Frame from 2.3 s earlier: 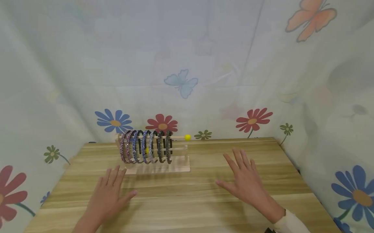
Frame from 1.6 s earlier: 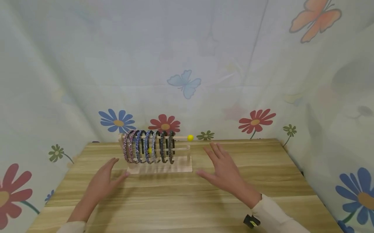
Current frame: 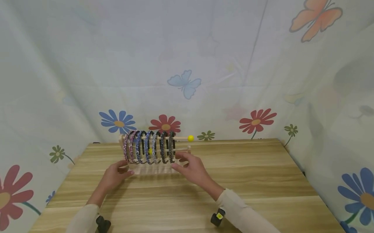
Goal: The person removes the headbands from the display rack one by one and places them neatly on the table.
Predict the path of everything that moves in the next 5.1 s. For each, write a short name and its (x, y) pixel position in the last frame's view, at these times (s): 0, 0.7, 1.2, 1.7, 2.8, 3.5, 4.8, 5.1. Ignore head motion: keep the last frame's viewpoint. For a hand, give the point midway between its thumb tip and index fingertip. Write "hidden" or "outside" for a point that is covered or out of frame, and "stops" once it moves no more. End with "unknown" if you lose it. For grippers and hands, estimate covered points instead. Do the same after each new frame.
dark brown beaded headband: (172, 147) (172, 146) (172, 147) (174, 146) (180, 138) (186, 134) (217, 134) (224, 136)
right hand: (170, 158) (167, 157) (167, 158) (171, 157) (178, 149) (183, 145) (210, 139) (216, 138)

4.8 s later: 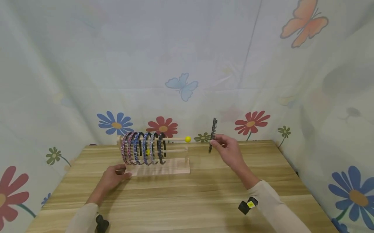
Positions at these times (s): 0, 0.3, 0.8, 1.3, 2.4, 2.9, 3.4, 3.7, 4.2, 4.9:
dark brown beaded headband: (213, 135) (220, 136) (238, 140) (251, 145) (258, 157) (256, 159) stops
right hand: (206, 140) (212, 139) (226, 140) (237, 144) (244, 152) (241, 153) (239, 155) (239, 156) (241, 149) (226, 141)

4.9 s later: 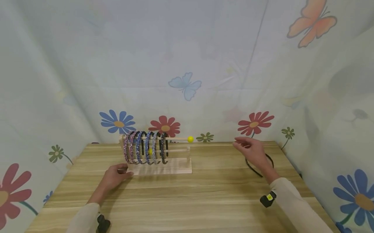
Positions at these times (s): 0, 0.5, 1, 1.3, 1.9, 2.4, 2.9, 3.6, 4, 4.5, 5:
black beaded headband: (164, 148) (164, 148) (164, 148) (164, 148) (164, 148) (164, 147) (165, 146) (170, 141) (172, 139) (175, 136) (183, 133)
right hand: (229, 141) (211, 141) (193, 147) (181, 150) (164, 155) (159, 156) (161, 156) (169, 150) (170, 148) (173, 146) (180, 142)

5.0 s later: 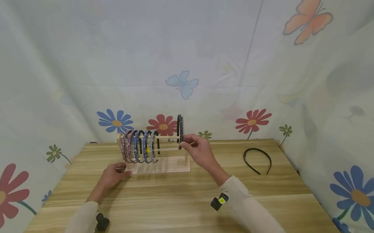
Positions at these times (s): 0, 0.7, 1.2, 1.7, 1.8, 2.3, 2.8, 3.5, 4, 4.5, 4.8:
black beaded headband: (181, 132) (194, 130) (206, 132) (215, 136) (217, 138) (225, 145) (229, 152) (230, 156) (230, 157) stops
right hand: (177, 141) (190, 139) (200, 139) (205, 140) (206, 141) (210, 144) (212, 148) (214, 151) stops

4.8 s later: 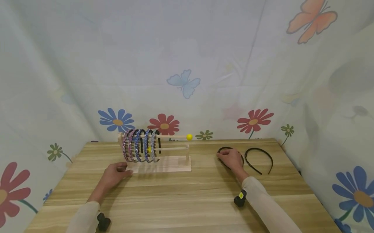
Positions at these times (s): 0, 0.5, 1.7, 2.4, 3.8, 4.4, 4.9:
silver beaded headband: (155, 146) (155, 146) (155, 146) (155, 146) (156, 145) (159, 139) (162, 135)
right hand: (214, 153) (215, 153) (188, 140) (156, 151) (151, 154) (157, 149) (160, 144)

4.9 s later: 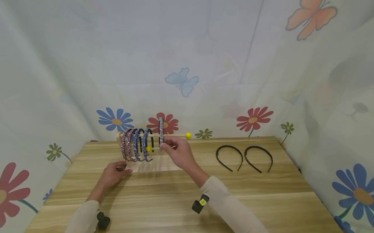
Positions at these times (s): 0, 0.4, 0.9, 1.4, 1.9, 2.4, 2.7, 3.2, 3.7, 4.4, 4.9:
silver beaded headband: (161, 134) (164, 131) (174, 129) (185, 127) (196, 130) (206, 138) (209, 145) (207, 152) (204, 155) (204, 157) (203, 158)
right hand: (158, 143) (161, 140) (169, 135) (180, 133) (189, 132) (197, 135) (197, 141) (192, 148) (189, 150) (188, 151) (187, 154)

